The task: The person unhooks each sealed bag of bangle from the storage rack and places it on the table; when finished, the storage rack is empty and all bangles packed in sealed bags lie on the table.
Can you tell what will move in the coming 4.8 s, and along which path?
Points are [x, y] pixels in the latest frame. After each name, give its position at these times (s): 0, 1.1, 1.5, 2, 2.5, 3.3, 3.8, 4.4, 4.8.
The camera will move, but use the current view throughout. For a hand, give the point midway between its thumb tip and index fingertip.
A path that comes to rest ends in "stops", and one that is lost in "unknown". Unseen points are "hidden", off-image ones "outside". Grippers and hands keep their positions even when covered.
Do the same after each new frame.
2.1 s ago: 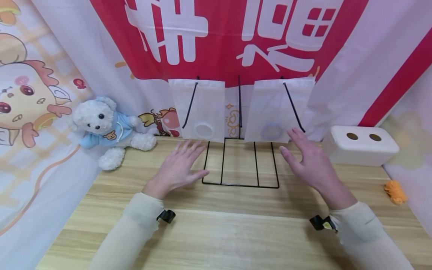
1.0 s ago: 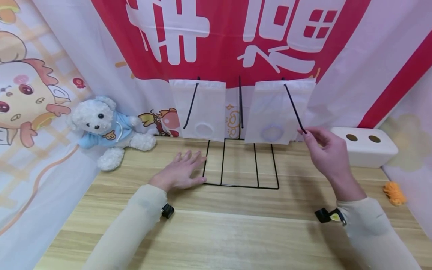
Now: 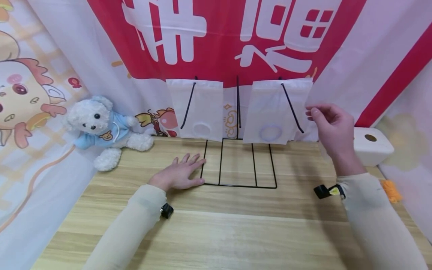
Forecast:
sealed bag with purple bangle: [275, 111] [275, 111] [275, 111] [276, 111] [276, 113] [277, 116] [279, 120] [283, 129] [284, 135]
right hand: [307, 106] [305, 92] [304, 92] [306, 89] [305, 88] [307, 90] [310, 93] [317, 102] [319, 106]

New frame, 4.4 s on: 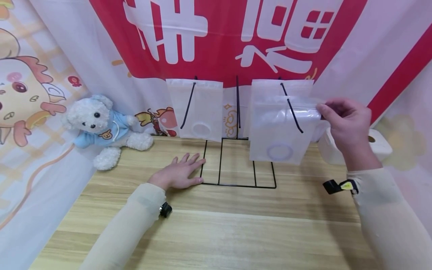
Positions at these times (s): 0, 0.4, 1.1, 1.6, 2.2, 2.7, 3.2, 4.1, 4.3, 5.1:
sealed bag with purple bangle: [283, 130] [284, 136] [285, 144] [288, 149] [289, 156] [292, 160] [297, 163] [339, 190] [348, 197] [339, 206]
right hand: [317, 102] [319, 107] [324, 117] [327, 123] [330, 131] [334, 134] [342, 138] [386, 164] [392, 172] [361, 168]

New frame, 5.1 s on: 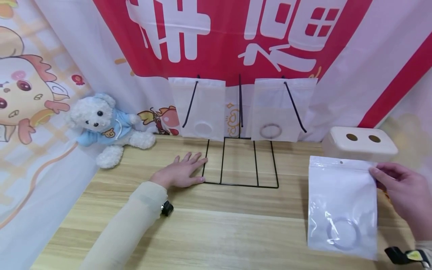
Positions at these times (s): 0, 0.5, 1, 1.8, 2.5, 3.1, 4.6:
sealed bag with purple bangle: [342, 206] [347, 213] [352, 217] [351, 217] [355, 219] [349, 220] [349, 220]
right hand: [366, 168] [357, 173] [364, 181] [362, 182] [365, 184] [365, 181] [339, 126]

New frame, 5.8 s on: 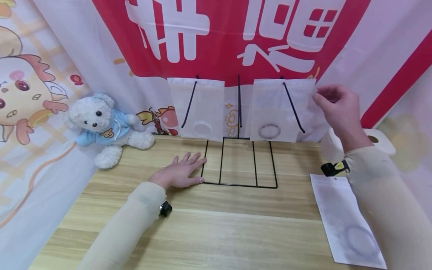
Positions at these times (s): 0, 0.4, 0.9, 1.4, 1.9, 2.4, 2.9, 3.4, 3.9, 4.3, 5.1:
sealed bag with brown bangle: [280, 110] [280, 110] [280, 110] [282, 111] [282, 112] [282, 113] [281, 115] [282, 119] [284, 125] [285, 130] [289, 142]
right hand: [310, 90] [307, 88] [308, 87] [309, 86] [310, 85] [309, 85] [310, 87] [313, 89] [316, 95] [319, 102] [325, 114]

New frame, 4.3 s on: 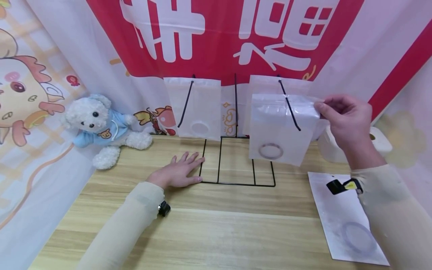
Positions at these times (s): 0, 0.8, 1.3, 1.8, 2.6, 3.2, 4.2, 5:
sealed bag with brown bangle: [282, 129] [286, 141] [288, 148] [292, 155] [296, 162] [298, 189] [284, 197] [290, 211]
right hand: [315, 101] [321, 112] [325, 121] [331, 127] [339, 137] [339, 165] [304, 163] [304, 174]

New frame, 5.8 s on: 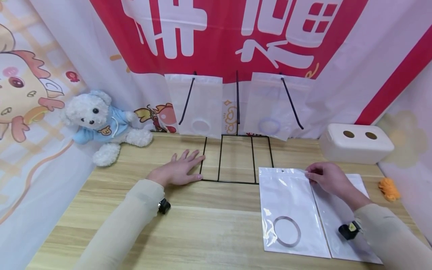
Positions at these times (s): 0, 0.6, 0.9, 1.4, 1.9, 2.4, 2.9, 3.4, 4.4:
right hand: [302, 175] [303, 174] [305, 170] [306, 156] [308, 135] [313, 110] [312, 91] [306, 84] [304, 84]

